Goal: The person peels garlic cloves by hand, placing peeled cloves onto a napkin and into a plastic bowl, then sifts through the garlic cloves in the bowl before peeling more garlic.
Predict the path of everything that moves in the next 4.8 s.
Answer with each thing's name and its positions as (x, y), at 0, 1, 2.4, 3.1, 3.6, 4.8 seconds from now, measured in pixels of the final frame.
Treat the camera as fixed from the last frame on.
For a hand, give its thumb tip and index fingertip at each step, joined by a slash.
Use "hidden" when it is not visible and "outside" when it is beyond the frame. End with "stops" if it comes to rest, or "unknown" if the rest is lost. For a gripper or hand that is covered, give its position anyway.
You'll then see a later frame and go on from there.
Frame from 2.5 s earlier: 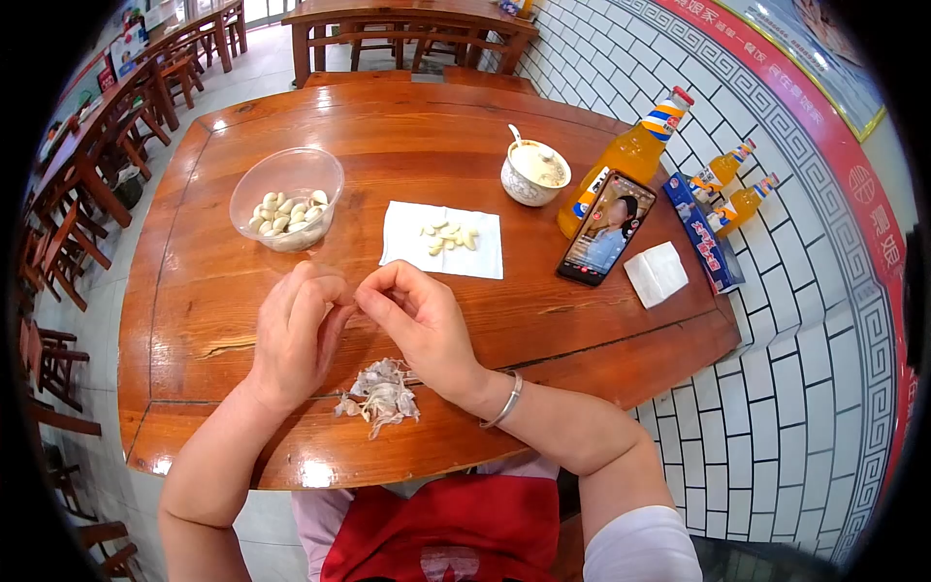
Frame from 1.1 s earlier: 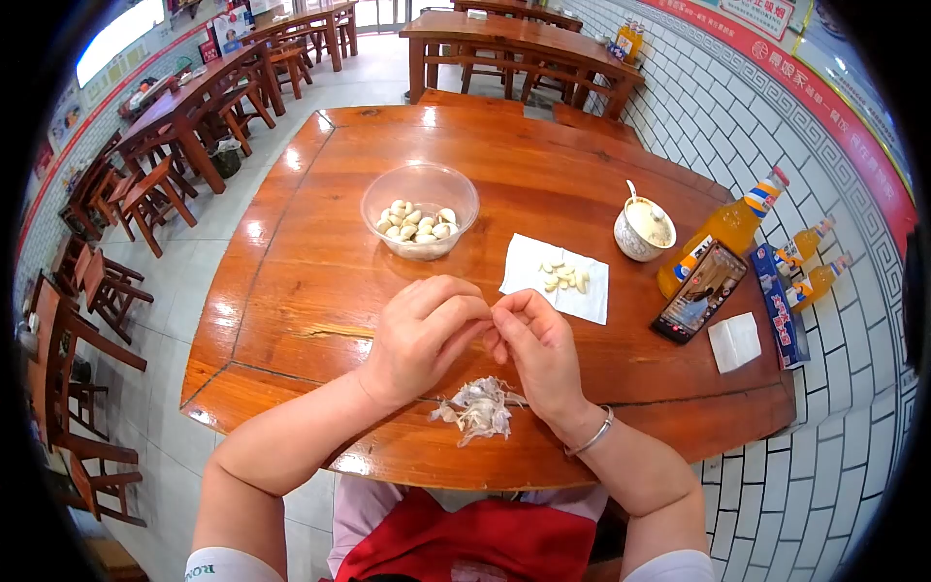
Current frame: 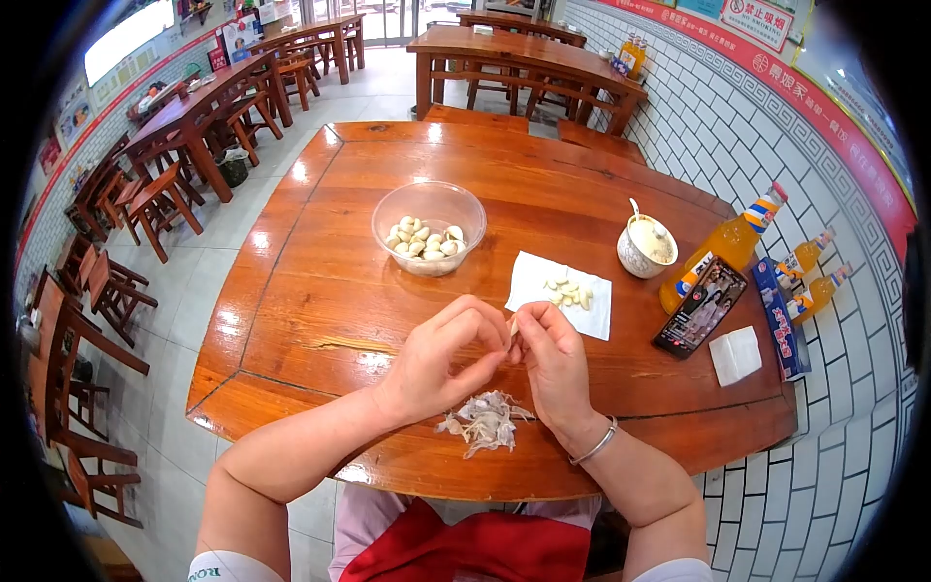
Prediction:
left hand: (497, 353)/(495, 344) (516, 416)/(519, 404) (516, 446)/(512, 428) (485, 333)/(486, 323) (495, 340)/(488, 318) (495, 338)/(497, 337)
right hand: (525, 314)/(517, 321) (513, 312)/(514, 317) (504, 324)/(504, 324) (511, 321)/(504, 318) (508, 325)/(497, 310) (514, 325)/(508, 326)

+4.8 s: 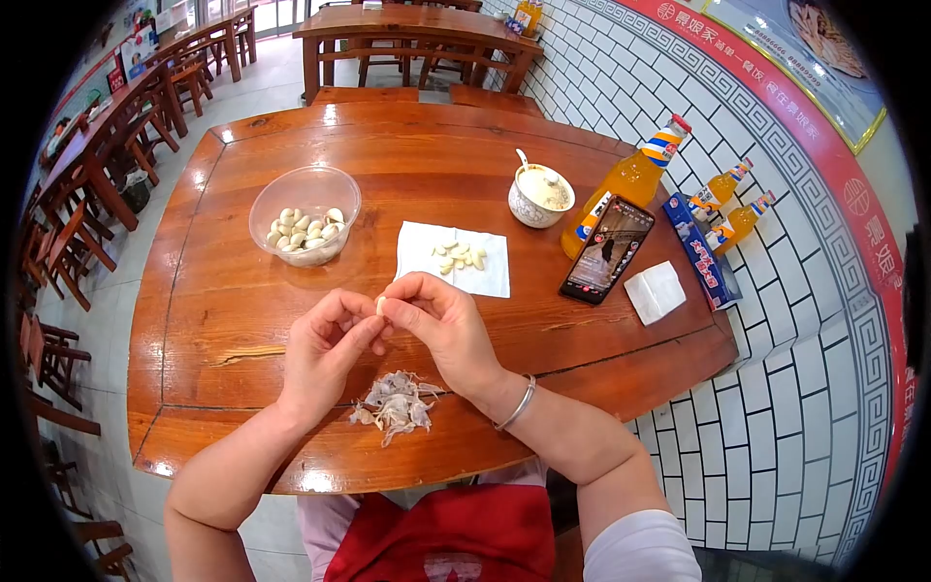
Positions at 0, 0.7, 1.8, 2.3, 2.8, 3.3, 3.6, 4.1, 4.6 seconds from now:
left hand: (377, 319)/(378, 318) (378, 322)/(382, 322) (380, 323)/(384, 322) (379, 324)/(384, 322) (379, 324)/(385, 322) (379, 323)/(385, 323) (374, 321)/(384, 323) (368, 316)/(378, 321) (365, 313)/(360, 303)

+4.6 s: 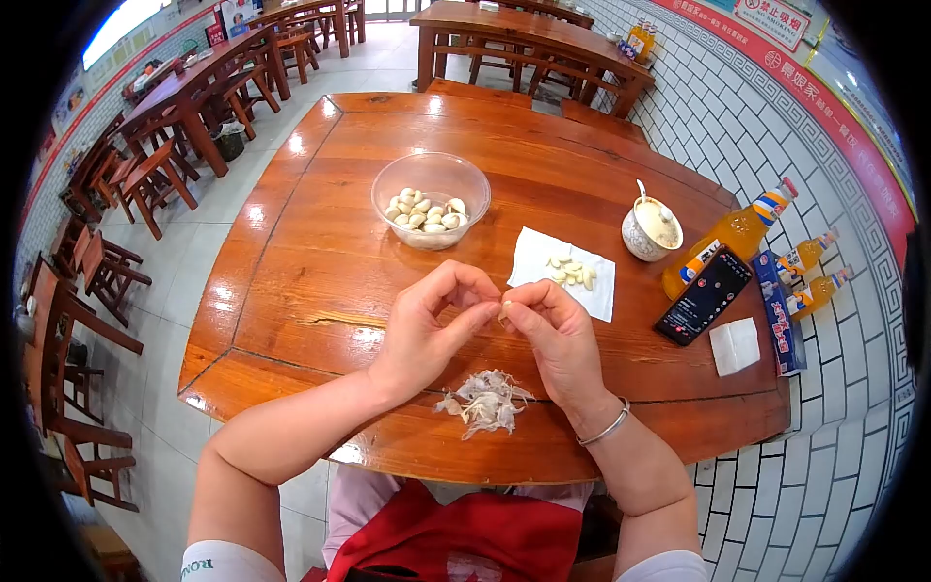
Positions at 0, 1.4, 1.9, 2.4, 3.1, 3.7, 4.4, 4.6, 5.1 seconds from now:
small garlic clove: (503, 308) (519, 334) (518, 335) (508, 323) (506, 305) (507, 308) (515, 336) stops
left hand: (489, 308)/(487, 297) (502, 334)/(498, 322) (499, 334)/(499, 323) (491, 324)/(493, 314) (492, 312)/(488, 298) (491, 312)/(492, 302) (498, 341)/(508, 326) stops
right hand: (513, 308)/(510, 304) (519, 315)/(520, 316) (518, 316)/(519, 315) (513, 319)/(504, 305) (517, 305)/(513, 293) (518, 303)/(510, 302) (513, 316)/(512, 319) (513, 321)/(512, 321) (513, 327)/(513, 325)

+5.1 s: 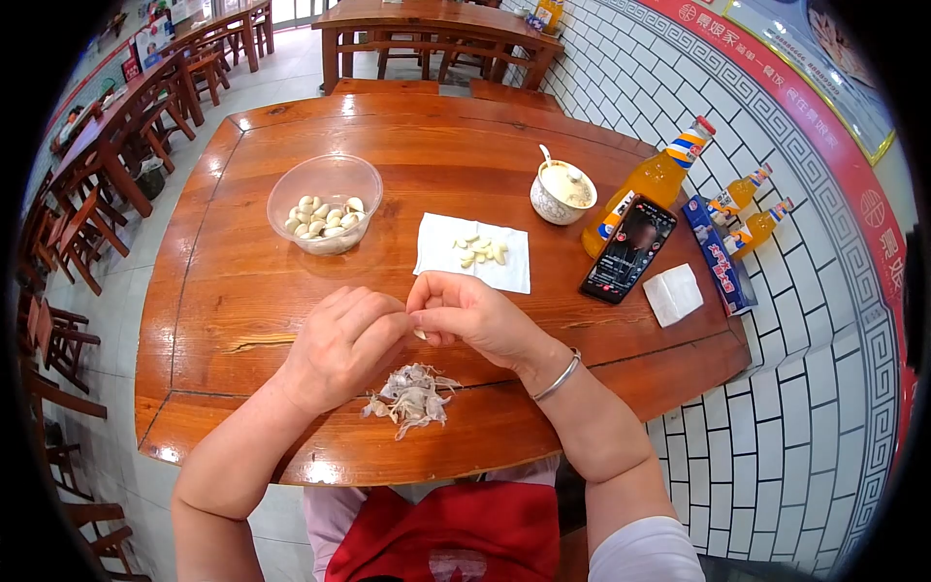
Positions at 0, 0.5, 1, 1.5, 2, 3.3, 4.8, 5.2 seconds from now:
small garlic clove: (419, 333) (420, 335) (416, 328) (408, 324) (401, 303) (402, 307) (405, 313) (410, 320)
left hand: (400, 337)/(407, 323) (400, 338)/(409, 324) (394, 329)/(396, 319) (392, 325)/(386, 314) (393, 312)/(384, 303) (390, 303)/(393, 303) (387, 312)/(379, 299) (389, 319)/(385, 308)

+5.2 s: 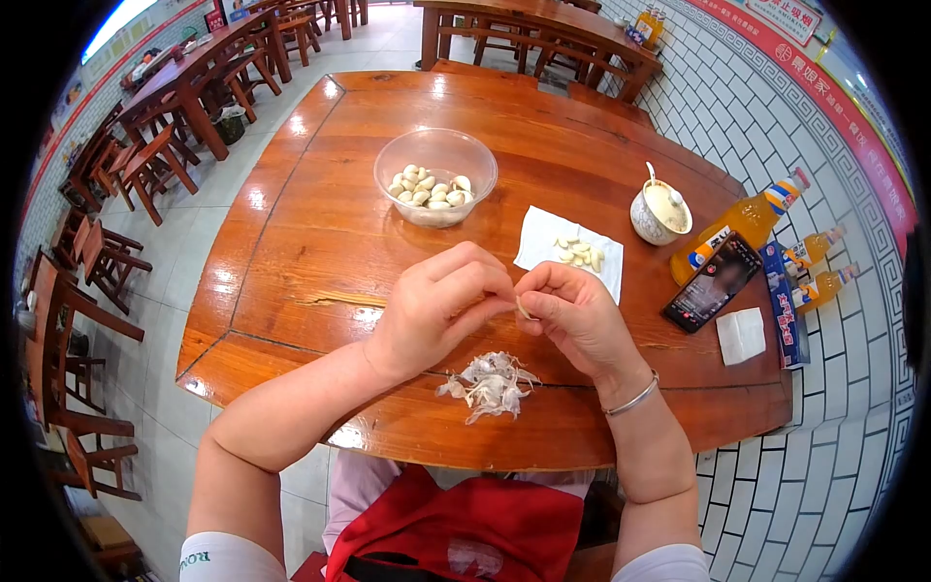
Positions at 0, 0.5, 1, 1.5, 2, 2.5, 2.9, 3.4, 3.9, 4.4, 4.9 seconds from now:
small garlic clove: (522, 308) (520, 312) (523, 309) (523, 314) (527, 288) (516, 289) (514, 290) (516, 298) (517, 301) (517, 293) (516, 289)
left hand: (501, 304)/(502, 292) (507, 310)/(504, 300) (504, 305)/(503, 293) (504, 311)/(505, 299) (520, 320)/(509, 293) (509, 298)/(506, 294) (505, 299)/(491, 298) (507, 306)/(490, 303) (508, 309)/(491, 305) (511, 302)/(505, 305) (509, 295)/(508, 298)
right hand: (527, 298)/(519, 294) (525, 299)/(518, 296) (531, 297)/(522, 297) (528, 302)/(523, 300) (537, 280)/(531, 276) (527, 287)/(524, 279) (522, 292)/(521, 288) (520, 298)/(525, 295) (522, 300)/(525, 297) (524, 295)/(523, 293) (531, 288)/(525, 285)

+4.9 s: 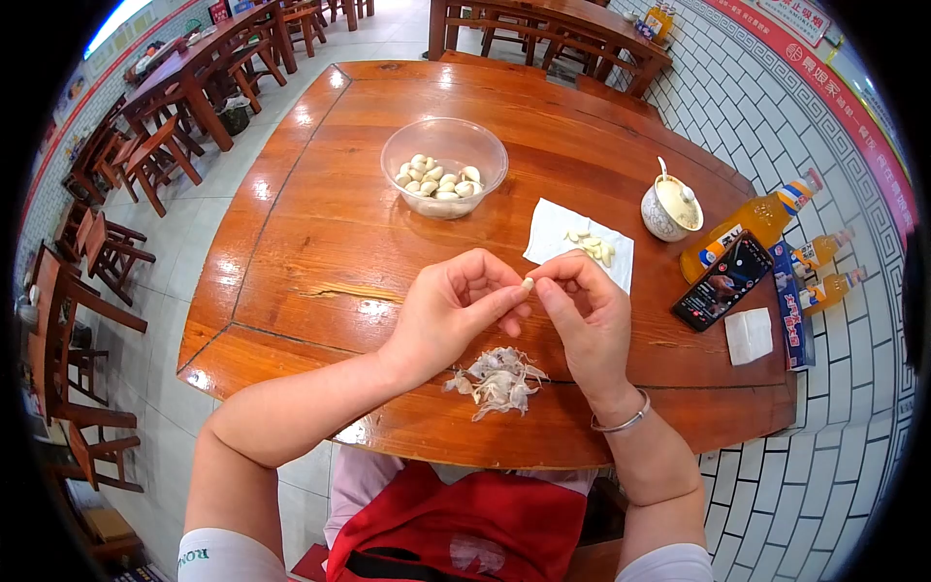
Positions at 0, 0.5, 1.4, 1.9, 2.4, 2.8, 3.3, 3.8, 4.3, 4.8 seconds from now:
small garlic clove: (528, 284) (527, 288) (528, 292) (528, 287) (526, 280) (522, 276) (517, 270) (514, 264) (504, 253) (503, 250)
scrap of garlic skin: hidden hidden hidden hidden (532, 290) (528, 290) (522, 294) (517, 293) (502, 309) hidden
left hand: (520, 290)/(519, 292) (515, 295)/(500, 292) (517, 299)/(501, 296) (521, 295)/(519, 299) (511, 282)/(518, 291) (508, 278)/(513, 284) (503, 272)/(511, 278) (500, 266)/(508, 273) (494, 253)/(502, 260) (491, 249)/(502, 257)
right hand: (543, 283)/(537, 279) (534, 287)/(536, 287) (535, 291)/(541, 292) (533, 291)/(540, 293) (536, 289)/(541, 291) (534, 291)/(539, 293) (525, 299)/(533, 298) (523, 301)/(531, 299) (513, 312)/(521, 308) (487, 350)/(499, 344)

